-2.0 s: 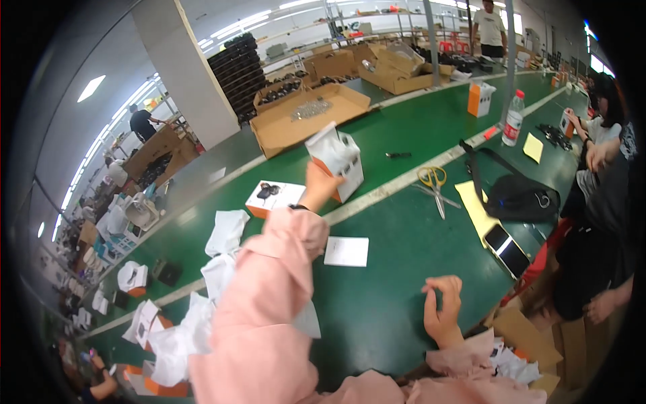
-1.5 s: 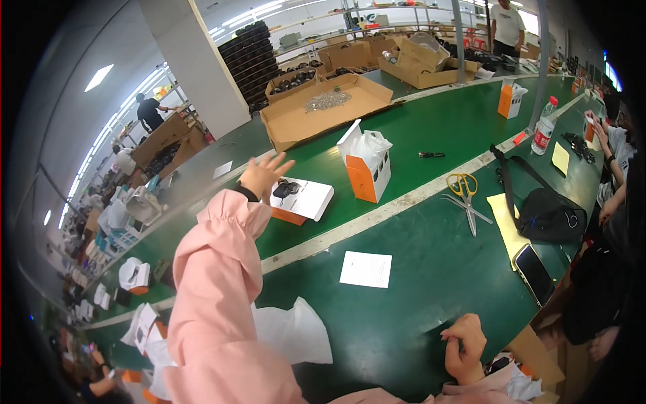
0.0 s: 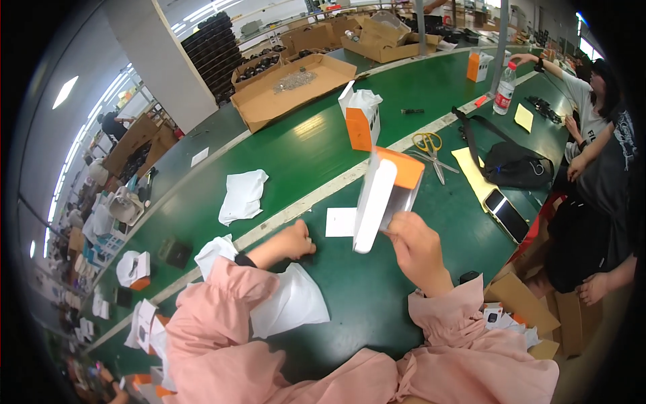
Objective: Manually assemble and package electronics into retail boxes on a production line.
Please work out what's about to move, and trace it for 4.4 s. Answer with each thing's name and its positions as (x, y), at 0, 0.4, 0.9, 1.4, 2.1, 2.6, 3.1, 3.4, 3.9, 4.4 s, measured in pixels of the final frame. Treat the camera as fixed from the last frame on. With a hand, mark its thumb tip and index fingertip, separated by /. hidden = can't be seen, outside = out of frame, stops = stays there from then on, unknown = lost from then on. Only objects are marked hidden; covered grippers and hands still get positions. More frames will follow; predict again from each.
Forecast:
orange and white retail box: (389, 197) (361, 241) (352, 300) (294, 268) (377, 230) (369, 248) (363, 296) stops
white protective bag: (243, 196) (243, 196) (243, 196) (243, 196) (243, 196) (242, 174) (243, 365) outside outside outside
small white instruction booklet: hidden hidden hidden (374, 152) (305, 159) stops
left hand: (315, 246)/(304, 232) (310, 246)/(319, 168) (311, 324)/(337, 260) (268, 312)/(276, 246) (328, 220)/(322, 185) (232, 157)/(228, 156) (206, 335)/(201, 304) (247, 349)/(248, 327) (221, 352)/(202, 343) (211, 325)/(195, 291)
right hand: (397, 231)/(394, 226) (383, 273)/(380, 265) (382, 299)/(378, 297) (384, 194)/(395, 172) (387, 256)/(394, 231) (380, 284)/(392, 250) (389, 334)/(405, 303) (296, 381)/(280, 346) (253, 360)/(255, 358) (288, 378)/(273, 363)

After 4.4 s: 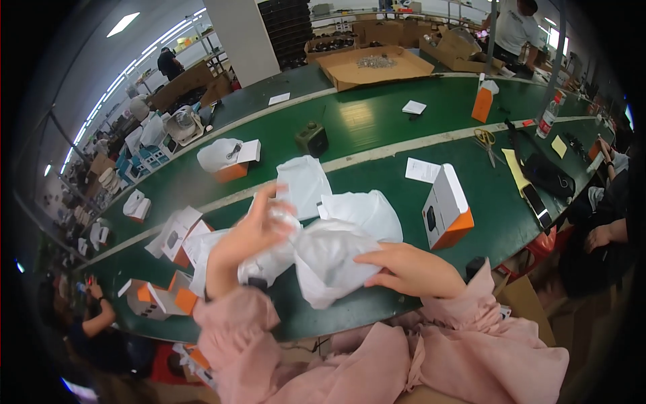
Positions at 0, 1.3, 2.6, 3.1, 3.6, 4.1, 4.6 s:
orange and white retail box: (447, 212) (447, 212) (447, 212) (447, 212) (454, 190) (445, 200) (430, 212)
white protective bag: (333, 261) (377, 299) (370, 302) (504, 283) (526, 200) (510, 188) (494, 233)
green portable speaker: (312, 139) (342, 262) (347, 283) hidden hidden hidden hidden
left hand: (299, 217)/(288, 184) (354, 282)/(326, 253) (317, 289)/(317, 283) (437, 278)/(423, 252) (468, 219)/(454, 187) (453, 219)/(439, 187) (426, 263)/(423, 223)
right hand: (373, 278)/(360, 261) (390, 287)/(387, 280) (368, 296)/(347, 271) (492, 275)/(483, 263) (510, 226)/(508, 187) (499, 207)/(484, 174) (480, 231)/(478, 203)

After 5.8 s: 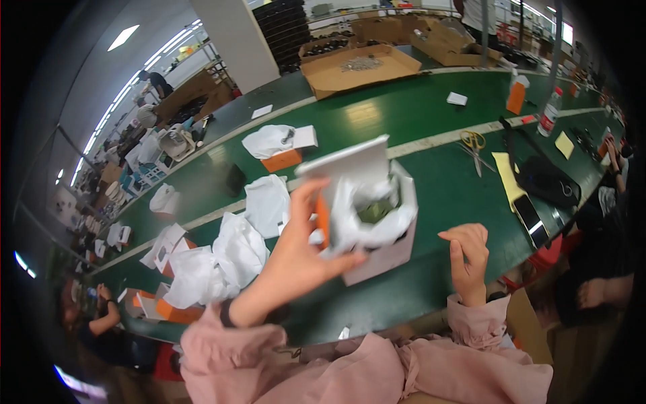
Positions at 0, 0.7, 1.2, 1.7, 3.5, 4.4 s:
orange and white retail box: (365, 217) (409, 119) stops
orange and white retail box: (283, 156) (283, 156) (283, 156) (283, 156) (418, 213) (414, 218)
white protective bag: (369, 217) (418, 104) stops
white protective bag: (268, 139) (268, 139) (294, 133) (264, 127) (288, 255) (300, 245)
green portable speaker: (232, 180) (232, 180) (232, 180) (232, 180) (232, 180) (291, 149)
left hand: (366, 255)/(330, 184) (316, 134)/(296, 104) (298, 152)/(295, 139) (291, 135)/(278, 114) (275, 246)/(284, 221) (299, 156)/(272, 151)
right hand: (451, 242)/(445, 239) (426, 241)/(423, 241) (422, 247)/(419, 247) (421, 250)/(419, 250) (412, 242)/(441, 196) (347, 275)/(338, 273)

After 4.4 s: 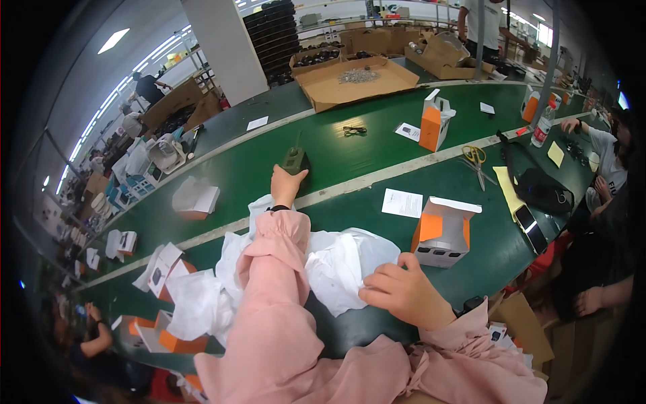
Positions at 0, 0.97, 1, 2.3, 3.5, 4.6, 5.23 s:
orange and white retail box: (442, 233) (442, 233) (442, 233) (442, 233) (442, 233) (444, 220) (426, 239)
white protective bag: (338, 271) (350, 306) (354, 301) (330, 333) (358, 349) (502, 271) (450, 271)
green portable speaker: (295, 163) (346, 378) (344, 374) (370, 309) (347, 326) hidden hidden
left hand: (308, 171)/(278, 164) (345, 309)/(341, 284) (349, 311)/(346, 289) (321, 324)/(324, 326) (322, 321)/(329, 325) (443, 229)/(403, 198) (413, 275)/(410, 252)
right hand: (380, 296)/(371, 295) (368, 353)/(358, 344) (366, 353)/(355, 342) (374, 328)/(379, 287) (369, 328)/(372, 328) (482, 302)/(490, 254) (452, 300)/(458, 249)

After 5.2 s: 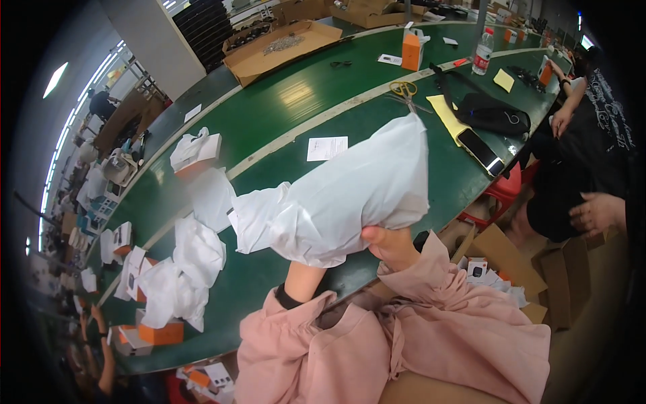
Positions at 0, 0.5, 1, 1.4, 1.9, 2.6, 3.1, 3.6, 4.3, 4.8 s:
orange and white retail box: (337, 176) (318, 196) (324, 222) (344, 224) (336, 212) (335, 212) (336, 211) (335, 220) (324, 231) (327, 233)
white protective bag: (348, 197) (351, 227) (339, 208) (370, 160) stops
green portable speaker: hidden (373, 214) (396, 176) (407, 154) hidden hidden hidden hidden hidden hidden
left hand: (336, 215)/(329, 193) (296, 214)/(309, 200) (301, 206)/(318, 201) (316, 209)/(314, 196) (315, 207)/(312, 199) (314, 211)/(304, 199) (315, 208)/(309, 200) (314, 208)/(308, 199) (290, 210)/(299, 194) (301, 214)/(305, 197)
right hand: (372, 231)/(373, 177) (376, 238)/(364, 205) (365, 222)/(356, 210) (446, 194)/(440, 175) (391, 161)/(399, 145) (434, 174)/(444, 151) (445, 171)/(436, 159) (388, 230)/(390, 215) (406, 227)/(390, 217) (430, 232)/(409, 229)

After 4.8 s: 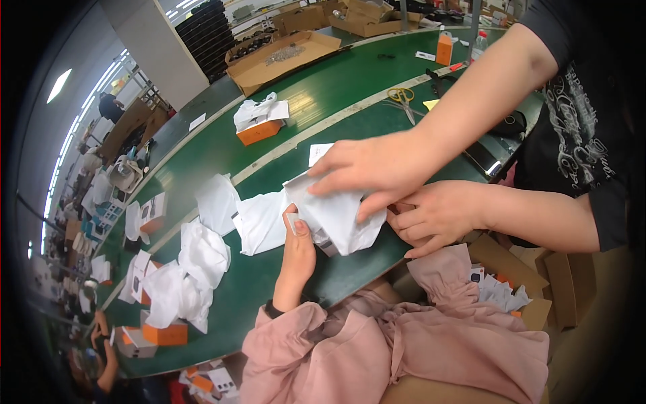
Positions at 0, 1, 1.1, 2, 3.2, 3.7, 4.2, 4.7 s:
orange and white retail box: (325, 237) (220, 136) (201, 123) (259, 108) stops
orange and white retail box: (260, 125) (260, 125) (260, 125) (292, 89) hidden (306, 3) (341, 236) (290, 255)
white protective bag: (338, 214) (216, 118) (200, 113) (253, 93) stops
white protective bag: (254, 111) (254, 111) (254, 111) (284, 93) (310, 50) (300, 45) (295, 221) (199, 281)
left hand: (299, 220)/(303, 204) (223, 167)/(206, 141) (205, 144)/(184, 127) (293, 130)/(293, 95) (288, 76)/(301, 36) (274, 71)/(295, 35) (305, 293)/(318, 240) (218, 297)/(208, 284)
right hand: (424, 234)/(404, 231) (393, 218)/(386, 212) (389, 218)/(381, 211) (378, 202)/(369, 196) (381, 194)/(375, 189) (379, 186)/(373, 182) (360, 269)/(340, 189) (317, 267)/(328, 204)

